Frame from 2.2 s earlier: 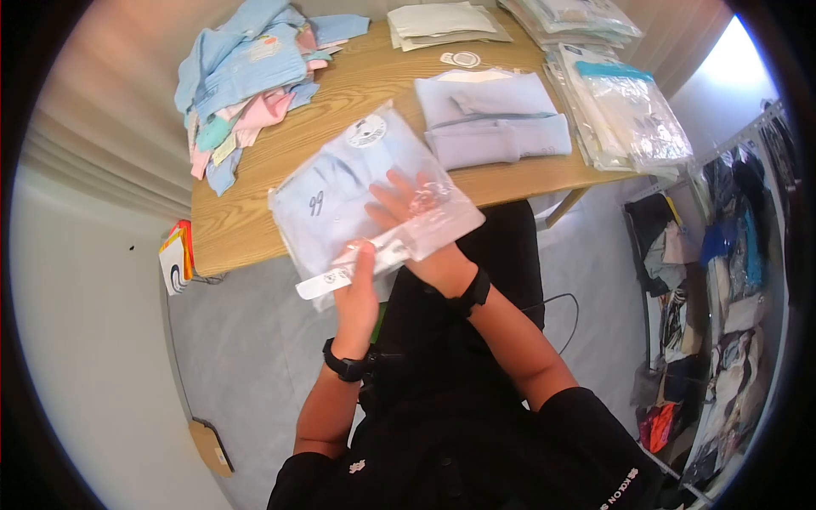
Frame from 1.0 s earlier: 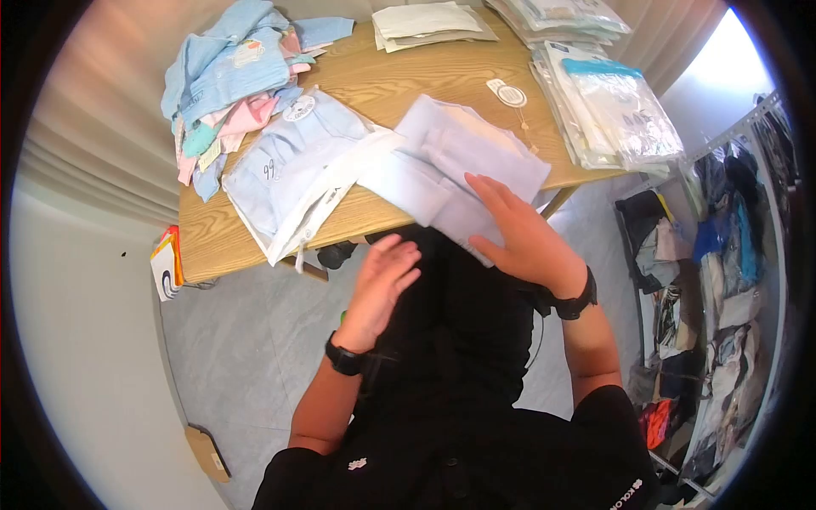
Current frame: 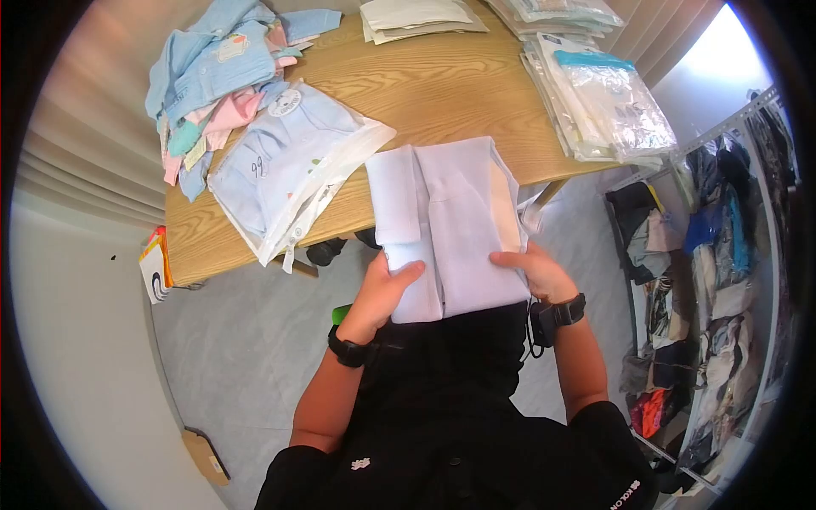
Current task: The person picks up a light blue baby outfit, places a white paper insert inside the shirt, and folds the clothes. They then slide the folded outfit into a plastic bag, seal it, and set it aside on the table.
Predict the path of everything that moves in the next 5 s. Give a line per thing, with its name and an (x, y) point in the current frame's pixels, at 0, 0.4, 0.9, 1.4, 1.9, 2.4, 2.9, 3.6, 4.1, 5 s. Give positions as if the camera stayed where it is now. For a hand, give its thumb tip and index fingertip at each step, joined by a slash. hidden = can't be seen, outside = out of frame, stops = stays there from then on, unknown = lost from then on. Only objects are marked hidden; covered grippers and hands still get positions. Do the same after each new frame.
light blue baby shirt with bunny: (446, 229) (449, 246) (450, 306) (456, 312) (454, 313) (449, 314) (450, 310) (450, 306) (442, 298) (423, 294)
left hand: (420, 264)/(415, 242) (410, 283)/(406, 253) (375, 297)/(395, 272) (419, 331)/(419, 304) (421, 320)/(423, 309) (413, 327)/(422, 319) (406, 332)/(421, 314) (415, 314)/(421, 307) (353, 304)/(378, 314) (262, 211)/(262, 188)
right hand: (492, 253)/(484, 235) (494, 284)/(488, 265) (489, 314)/(488, 307) (513, 294)/(515, 265) (488, 317)/(485, 303) (475, 317)/(470, 307) (474, 318)/(467, 305) (465, 325)/(470, 297) (461, 324)/(454, 293) (447, 317)/(438, 285)

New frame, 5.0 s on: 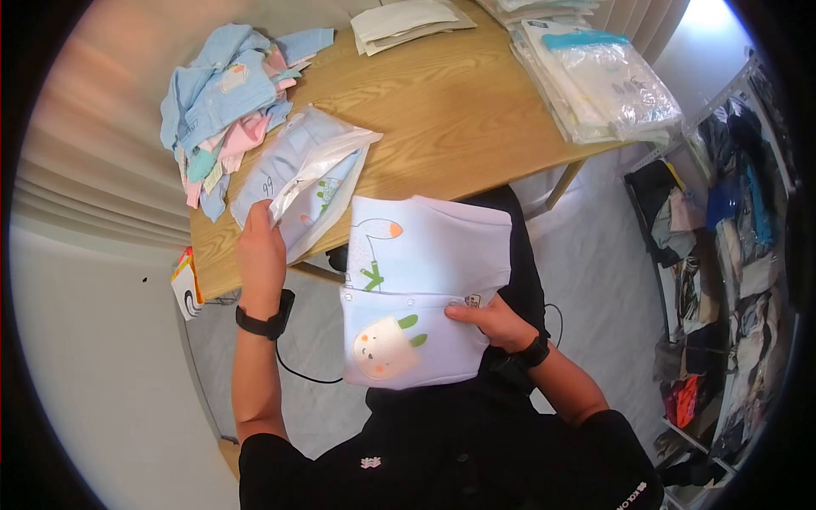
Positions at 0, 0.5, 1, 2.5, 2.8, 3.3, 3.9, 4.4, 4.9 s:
clear plastic bag marked 66: (303, 176) (332, 191) (327, 195) (324, 188) (329, 193) (327, 194) (330, 182) (326, 160) (326, 147)
light blue baby shirt with bunny: (423, 291) (418, 265) (409, 258) (395, 256) (401, 255) (401, 257) (398, 242) (403, 202) (402, 182)
left hand: (272, 225)/(270, 205) (323, 266)/(330, 243) (332, 290)/(338, 258) (310, 275)/(303, 263) (313, 284)/(305, 262) (305, 280)/(297, 267) (320, 285)/(322, 267) (359, 229)/(365, 218) (356, 211)/(363, 200)
right hand: (449, 312)/(442, 281) (438, 278)/(438, 248) (429, 271)/(432, 245) (417, 288)/(410, 263) (414, 288)/(413, 268) (415, 295)/(413, 272) (420, 276)/(420, 249) (493, 248)/(479, 237) (367, 223)/(355, 211)

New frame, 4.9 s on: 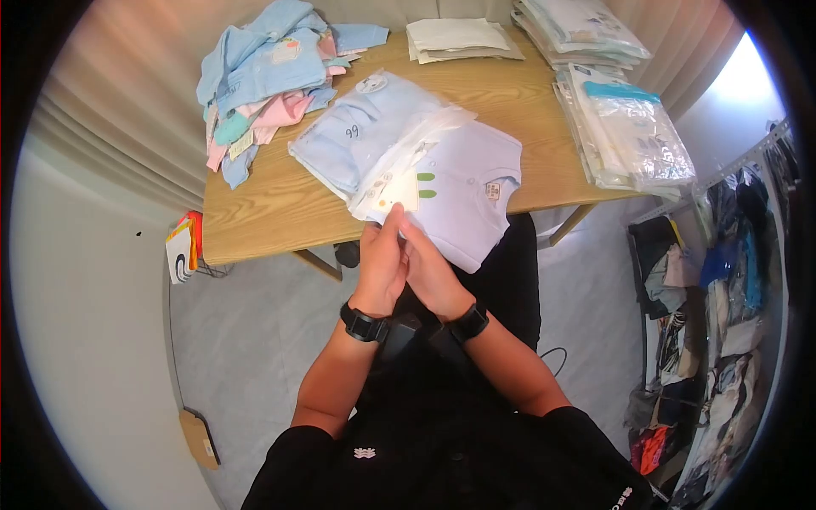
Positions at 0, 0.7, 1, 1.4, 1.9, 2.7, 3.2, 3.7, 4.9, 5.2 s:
clear plastic bag marked 66: (375, 140) (382, 133) (383, 128) (383, 120) (380, 135) (356, 150) (341, 167) (344, 157) (390, 141) (390, 141)
light blue baby shirt with bunny: (444, 189) (452, 175) (455, 167) (458, 164) (456, 164) (441, 162) (427, 162) (421, 148) (362, 224) (367, 223)
left hand: (395, 206)/(400, 199) (361, 209)/(359, 188) (370, 200)/(373, 177) (372, 182)/(369, 172) (383, 198)/(384, 186) (395, 213)/(396, 200) (387, 210)/(385, 195) (373, 222)/(375, 207) (299, 258)/(307, 244) (360, 253)/(353, 213)
right hand: (406, 220)/(392, 207) (413, 205)/(408, 193) (416, 199)/(413, 188) (413, 197)/(413, 188) (412, 192)/(411, 180) (406, 181)/(392, 177) (389, 192)/(375, 193) (376, 203)/(373, 186) (443, 228)/(422, 198) (398, 257)/(415, 209)

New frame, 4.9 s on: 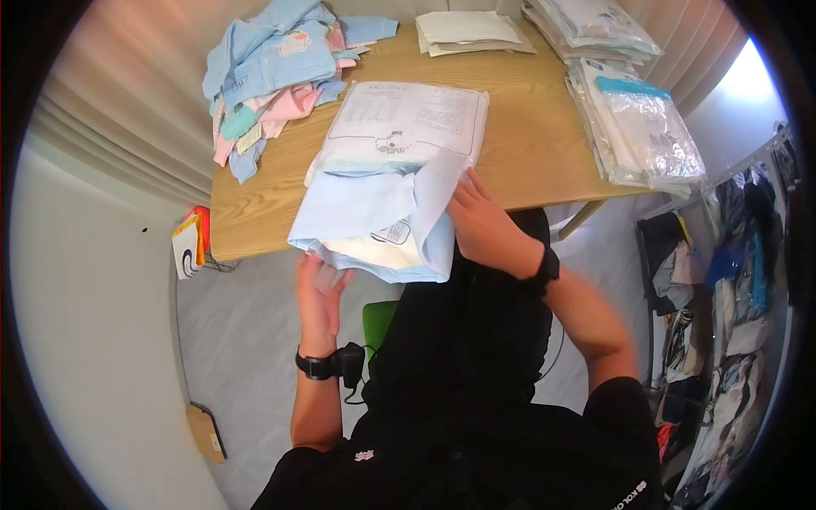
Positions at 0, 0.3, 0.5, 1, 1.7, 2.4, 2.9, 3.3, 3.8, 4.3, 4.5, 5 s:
clear plastic bag marked 66: (402, 131) (402, 131) (402, 131) (402, 131) (413, 132) (420, 115) (406, 114) (400, 113) (393, 120) (391, 123) (405, 125) (402, 128)
light blue baby shirt with bunny: (376, 219) (383, 218) (391, 220) (386, 228) (394, 225) (422, 218) (440, 202) (448, 190) (444, 201) (435, 202) (438, 205) (442, 195)
left hand: (311, 254)/(319, 239) (374, 249)/(368, 208) (378, 239)/(389, 220) (346, 275)/(354, 264) (385, 216)/(389, 185) (394, 147)/(391, 135) (388, 159)/(388, 138) (372, 155)/(367, 143) (377, 154)/(366, 153) (378, 163)/(380, 154) (385, 171)/(392, 155) (363, 198)/(362, 177)
right hand: (459, 223)/(437, 193) (414, 253)/(432, 204) (450, 222)/(458, 200) (422, 281)/(433, 239) (398, 248)/(397, 237) (424, 233)/(430, 219) (444, 208)/(448, 194) (452, 199)/(456, 184) (449, 208)/(449, 194) (439, 216)/(441, 202) (438, 213)/(442, 194) (449, 204)/(452, 190)

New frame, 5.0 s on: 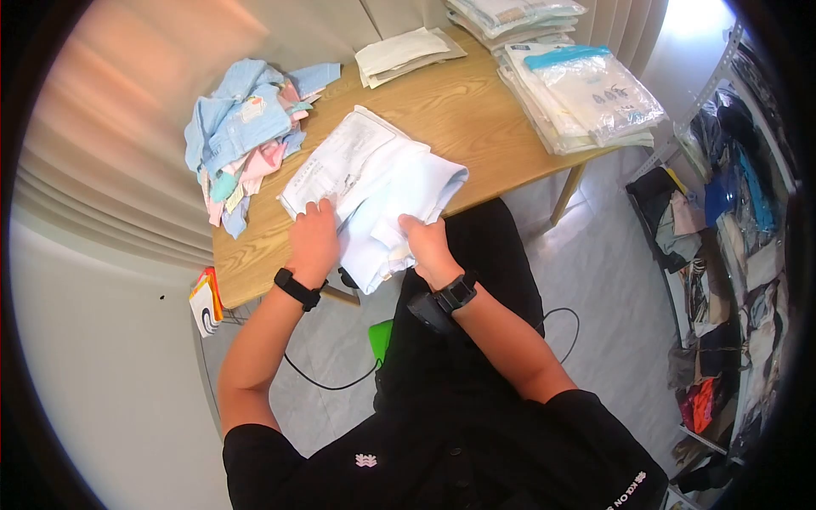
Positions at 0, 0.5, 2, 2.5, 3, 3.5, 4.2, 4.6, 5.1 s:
clear plastic bag marked 66: (351, 162) (352, 173) (343, 169) (352, 185) (361, 186) (360, 191) (370, 200) (342, 176) (376, 175)
light blue baby shirt with bunny: (395, 210) (398, 204) (382, 216) (383, 226) (373, 229) (383, 223) (392, 231) (342, 192) (375, 184)
left hand: (329, 229)/(324, 212) (341, 243)/(341, 235) (374, 201)/(381, 178) (378, 215)/(391, 188) (311, 246)/(312, 223) (319, 264)/(321, 234) (343, 283)/(332, 240) (354, 274)/(340, 235) (366, 244)/(356, 214)
right hand: (402, 217)/(405, 204) (397, 212)/(401, 203) (386, 212)/(386, 194) (360, 261)/(362, 251) (349, 253)/(347, 253) (348, 244)/(340, 239) (384, 233)/(383, 220) (382, 206)/(363, 179) (437, 225)/(424, 193)

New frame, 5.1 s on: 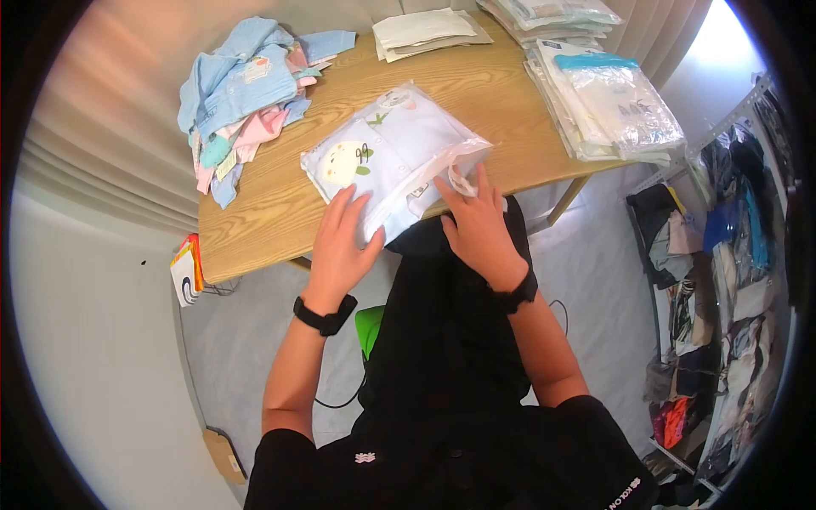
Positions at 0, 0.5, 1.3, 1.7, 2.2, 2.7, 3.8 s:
clear plastic bag marked 66: (393, 156) (401, 152) (392, 164) (391, 174) (377, 176) (385, 189) (449, 194)
light blue baby shirt with bunny: (389, 166) (399, 161) (389, 172) (387, 182) (376, 181) (383, 194) (445, 198)
left hand: (372, 231)/(364, 197) (369, 201)/(369, 178) (398, 239)/(398, 213) (383, 256)/(387, 221) (433, 201)/(436, 175) (449, 221)/(455, 194) (366, 219)/(378, 203)
right hand: (450, 218)/(442, 182) (441, 243)/(436, 227) (402, 226)/(397, 219) (438, 206)/(430, 191) (439, 201)/(441, 183) (434, 212)/(441, 189) (503, 261)/(503, 225)

